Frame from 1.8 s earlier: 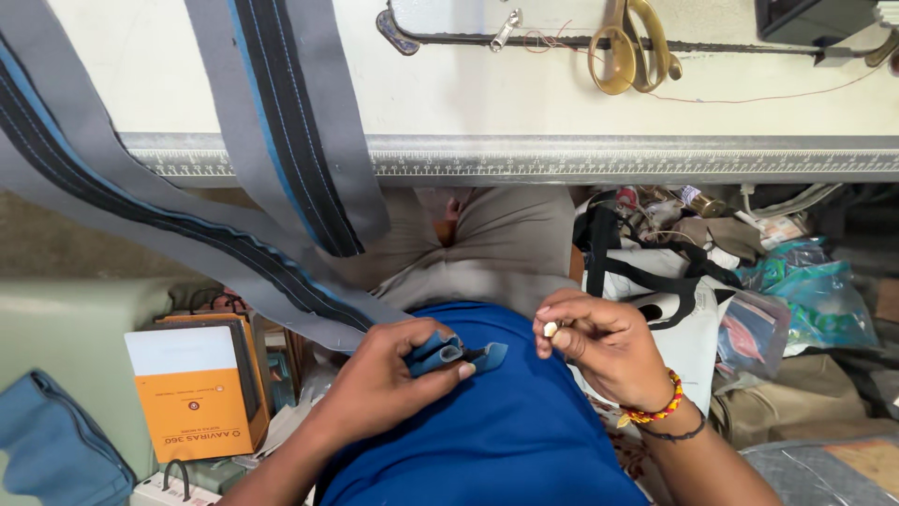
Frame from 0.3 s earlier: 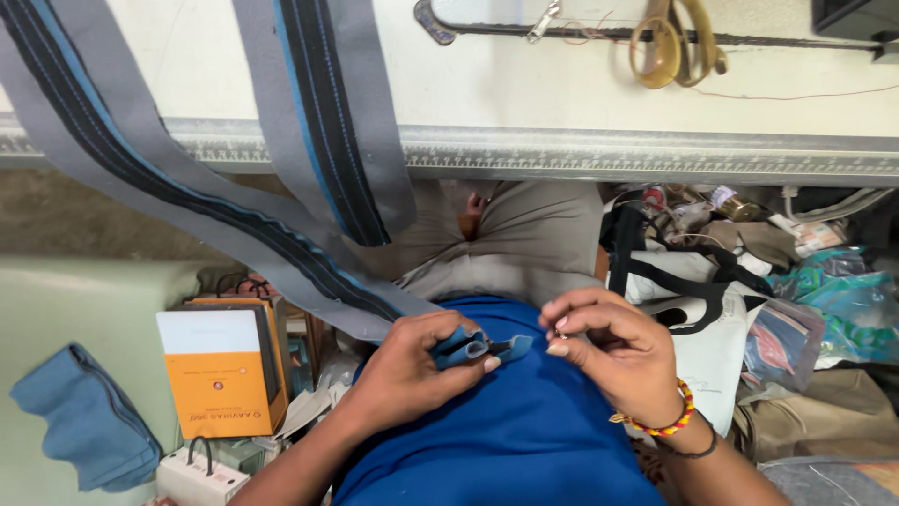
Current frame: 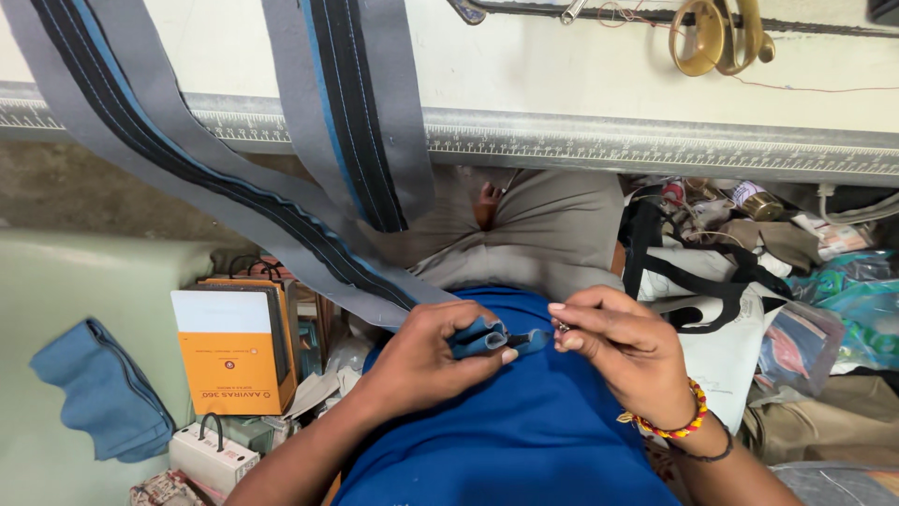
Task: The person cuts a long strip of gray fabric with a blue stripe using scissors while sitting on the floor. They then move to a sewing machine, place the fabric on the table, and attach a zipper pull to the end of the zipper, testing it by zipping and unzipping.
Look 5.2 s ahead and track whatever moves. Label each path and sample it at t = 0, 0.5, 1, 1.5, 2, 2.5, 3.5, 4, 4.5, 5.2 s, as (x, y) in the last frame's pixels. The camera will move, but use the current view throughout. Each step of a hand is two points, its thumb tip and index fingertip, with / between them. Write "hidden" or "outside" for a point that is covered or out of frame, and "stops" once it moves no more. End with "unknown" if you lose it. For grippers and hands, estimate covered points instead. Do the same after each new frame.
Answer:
gray and blue fabric strip with black zipper: (239, 191) (245, 196) (246, 197) (246, 201) (250, 209) (268, 225) (285, 236) (251, 216) (252, 220) (263, 220)
small metal zipper pull: (559, 329) (561, 338) (561, 336) (543, 337) (535, 340) (535, 344) (536, 346) (529, 325) (526, 330) (523, 330)
left hand: (509, 358)/(497, 343) (511, 357)/(499, 338) (511, 356)/(501, 336) (511, 359)/(501, 343) (515, 357)/(506, 343) (519, 363)/(512, 343) (518, 365)/(515, 342) (516, 349)/(512, 322) (499, 349)/(507, 328) (496, 347)/(495, 330)
right hand: (569, 339)/(555, 313) (576, 347)/(575, 340) (571, 351)/(575, 344) (561, 349)/(553, 334) (559, 350)/(545, 335) (579, 353)/(547, 339) (557, 363)/(545, 344) (542, 335)/(540, 315) (534, 334)/(533, 319) (534, 330)/(529, 318)

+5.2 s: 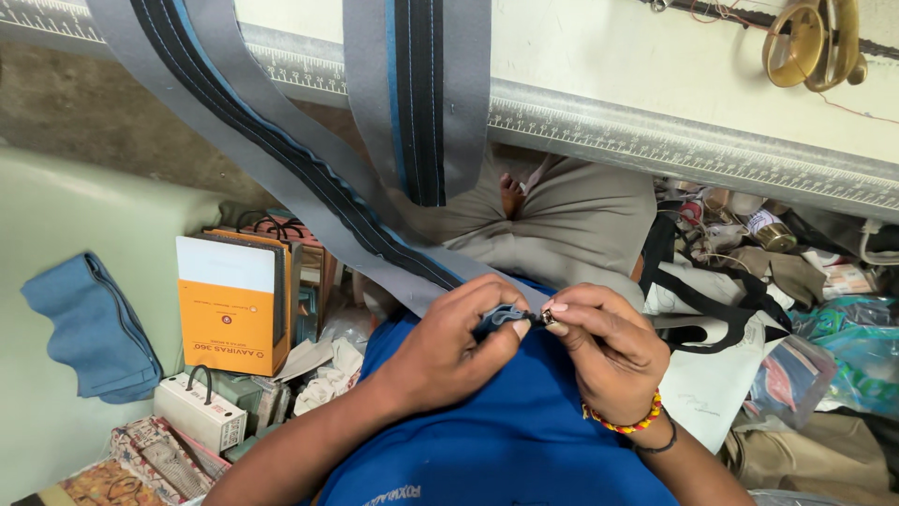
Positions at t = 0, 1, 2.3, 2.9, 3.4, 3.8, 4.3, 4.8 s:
gray and blue fabric strip with black zipper: (298, 163) (311, 178) (310, 179) (309, 180) (304, 169) stops

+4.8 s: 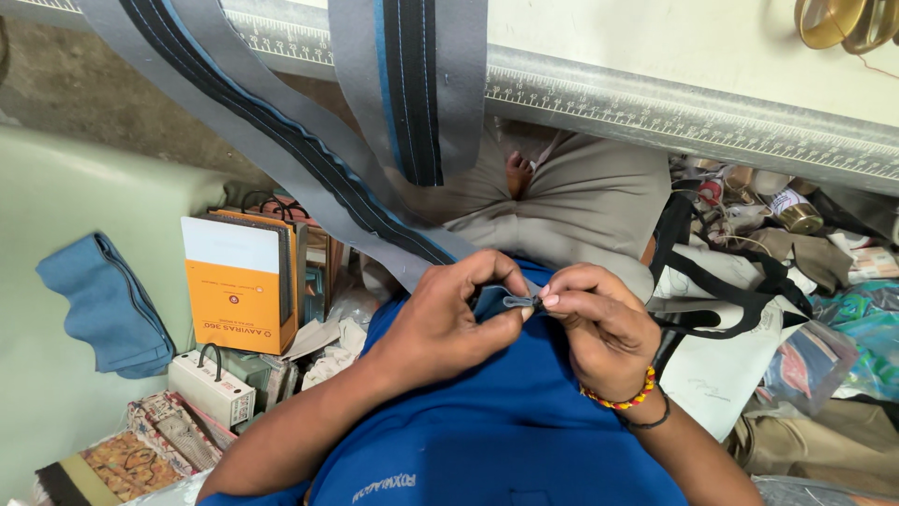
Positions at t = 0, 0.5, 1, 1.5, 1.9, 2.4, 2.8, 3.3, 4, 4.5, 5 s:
gray and blue fabric strip with black zipper: (298, 149) (298, 144) (297, 134) (308, 136) (312, 137) stops
small metal zipper pull: (539, 302) (539, 296) (535, 305) (518, 307) (515, 313) (520, 313) (501, 316) (488, 317) (490, 312) stops
left hand: (514, 318)/(514, 292) (520, 307)/(519, 286) (516, 323)/(521, 301) (496, 317)/(500, 300) (500, 321)/(506, 303) (505, 322)/(509, 306) (487, 323)/(491, 309) (475, 318)/(484, 314) (486, 320)/(481, 310) stops
right hand: (550, 304)/(551, 302) (551, 298)/(549, 292) (537, 309)/(542, 289) (528, 321)/(535, 281) (534, 311)/(542, 284) (527, 308)/(542, 284) (513, 332)/(515, 305) stops

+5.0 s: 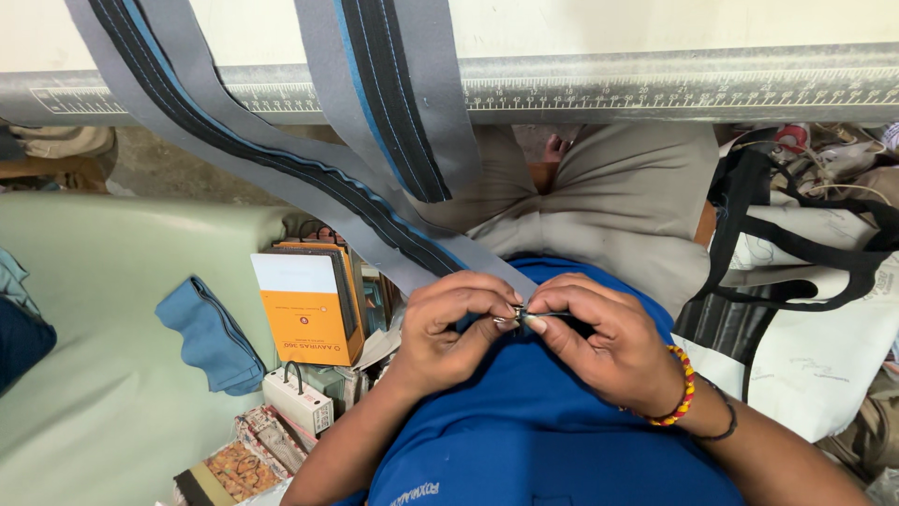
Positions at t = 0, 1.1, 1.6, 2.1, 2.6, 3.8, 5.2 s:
gray and blue fabric strip with black zipper: (320, 177) (313, 177) (303, 180) (289, 179) (243, 167) (217, 177) (299, 185)
small metal zipper pull: (517, 313) (517, 329) (520, 339) (532, 329) (540, 272) (494, 280) (344, 281)
left hand: (511, 318)/(507, 312) (504, 340)/(514, 320) (490, 339)/(516, 330) (497, 330)/(520, 325) (510, 265)/(514, 252) (480, 302)/(473, 262) (324, 267)/(319, 261)
right hand: (534, 330)/(536, 310) (548, 332)/(534, 313) (544, 337)/(533, 321) (555, 316)/(545, 312) (564, 257)/(560, 247) (560, 237)/(577, 213) (357, 287)/(352, 278)

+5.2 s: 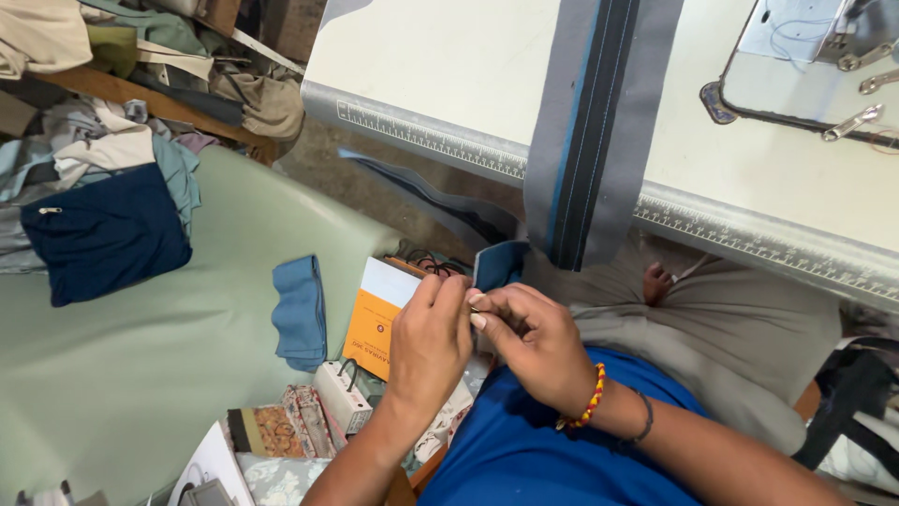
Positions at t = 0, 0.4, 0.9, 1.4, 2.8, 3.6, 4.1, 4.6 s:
gray and blue fabric strip with black zipper: (478, 229) (456, 271) (473, 256) (474, 245) (493, 226) (478, 227) (479, 227) (475, 246)
small metal zipper pull: (473, 311) (437, 304) hidden hidden hidden (460, 257) (466, 254) hidden
left hand: (470, 294)/(467, 288) (430, 295)/(419, 293) (427, 288)/(418, 276) (417, 273)/(416, 272) (448, 252)/(438, 241) (413, 224)/(411, 215) (433, 218)/(426, 203) (464, 234)/(451, 177)
right hand: (482, 319)/(479, 311) (438, 315)/(429, 307) (432, 302)/(426, 297) (428, 294)/(426, 288) (447, 267)/(447, 269) (472, 268)/(465, 264) (458, 298)/(499, 174) (462, 266)/(475, 174)

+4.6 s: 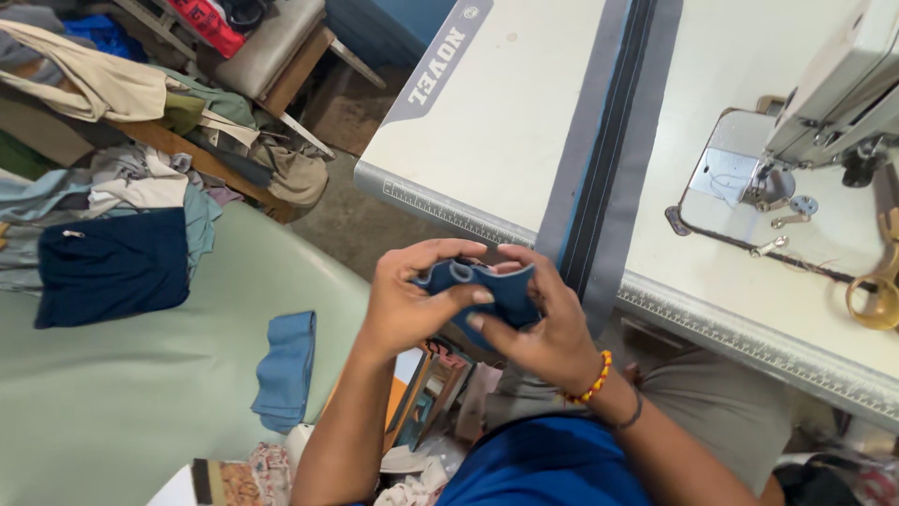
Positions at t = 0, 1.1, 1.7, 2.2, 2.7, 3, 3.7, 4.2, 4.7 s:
gray and blue fabric strip with black zipper: (494, 306) (513, 177) (552, 184) (566, 212) (569, 211) (564, 216) (568, 178) (578, 157) (576, 136)
right hand: (482, 322)/(501, 251) (521, 155)/(527, 129) (621, 277)/(632, 265) (631, 377)/(653, 351) (609, 380)/(630, 347) (620, 371)/(634, 345) (693, 349)/(696, 338) (649, 377)/(657, 354) (631, 335)/(642, 321)

